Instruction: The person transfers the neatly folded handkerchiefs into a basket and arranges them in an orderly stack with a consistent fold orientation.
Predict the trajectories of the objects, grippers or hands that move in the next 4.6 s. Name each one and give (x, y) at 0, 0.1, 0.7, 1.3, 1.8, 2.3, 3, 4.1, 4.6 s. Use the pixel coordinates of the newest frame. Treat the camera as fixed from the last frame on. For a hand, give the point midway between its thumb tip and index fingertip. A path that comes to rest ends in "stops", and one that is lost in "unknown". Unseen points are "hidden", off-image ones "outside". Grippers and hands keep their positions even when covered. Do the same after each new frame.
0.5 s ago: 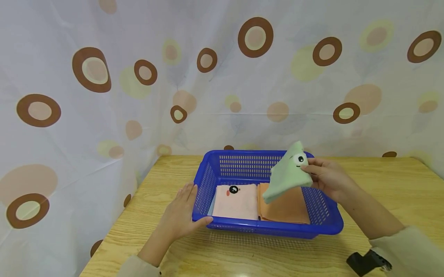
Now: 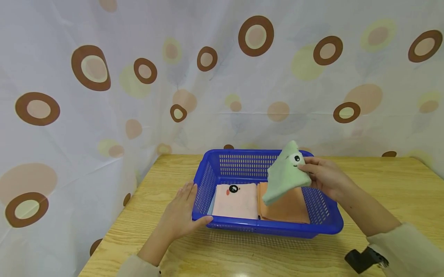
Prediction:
folded light green handkerchief: (287, 175) (287, 175) (288, 182) (290, 186) (288, 191) (289, 197) (290, 203) (286, 201) (284, 197)
right hand: (299, 161) (299, 161) (296, 165) (295, 168) (293, 172) (291, 175) (289, 183) (288, 179) (287, 174)

